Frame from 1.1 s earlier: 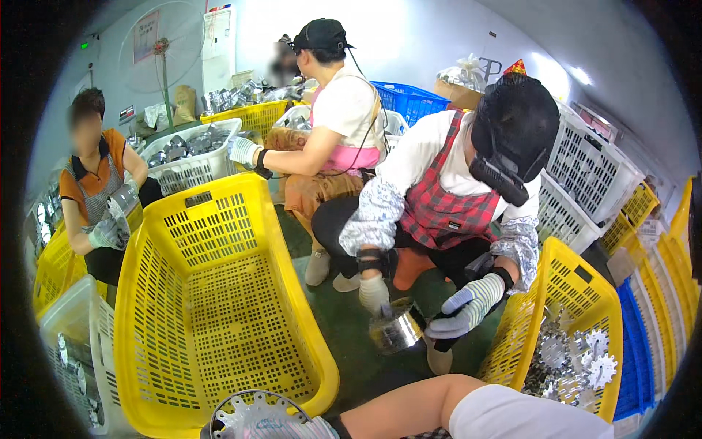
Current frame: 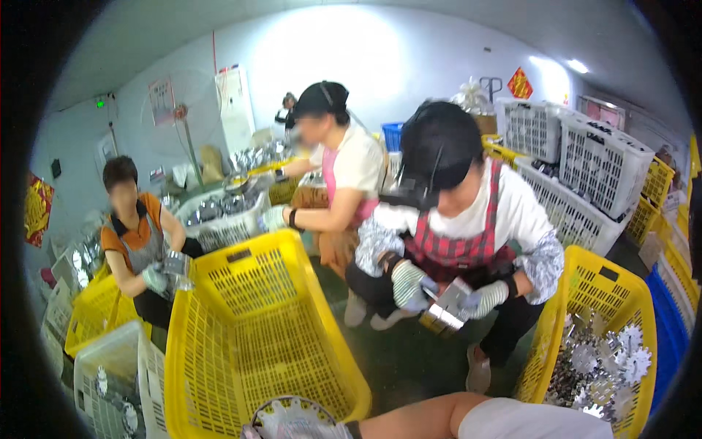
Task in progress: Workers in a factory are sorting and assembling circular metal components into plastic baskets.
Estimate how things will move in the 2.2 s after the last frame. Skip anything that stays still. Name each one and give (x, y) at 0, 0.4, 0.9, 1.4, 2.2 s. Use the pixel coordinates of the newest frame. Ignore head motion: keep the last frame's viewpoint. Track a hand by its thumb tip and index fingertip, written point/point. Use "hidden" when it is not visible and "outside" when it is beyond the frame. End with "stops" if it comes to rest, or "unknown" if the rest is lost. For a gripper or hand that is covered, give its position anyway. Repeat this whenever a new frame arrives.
shiny metal ring: (292, 421) (288, 414) (215, 406) (305, 423) (240, 412)
toothed metal disc: (292, 418) (301, 413) (313, 382) (309, 409) hidden
left hand: outside/(253, 434) (226, 421)/(237, 418) (180, 416)/(192, 419) (277, 416)/(289, 403) (225, 428)/(227, 419)
right hand: outside outside (270, 393)/(279, 400) (281, 379)/(283, 386) (267, 435)/(258, 386)

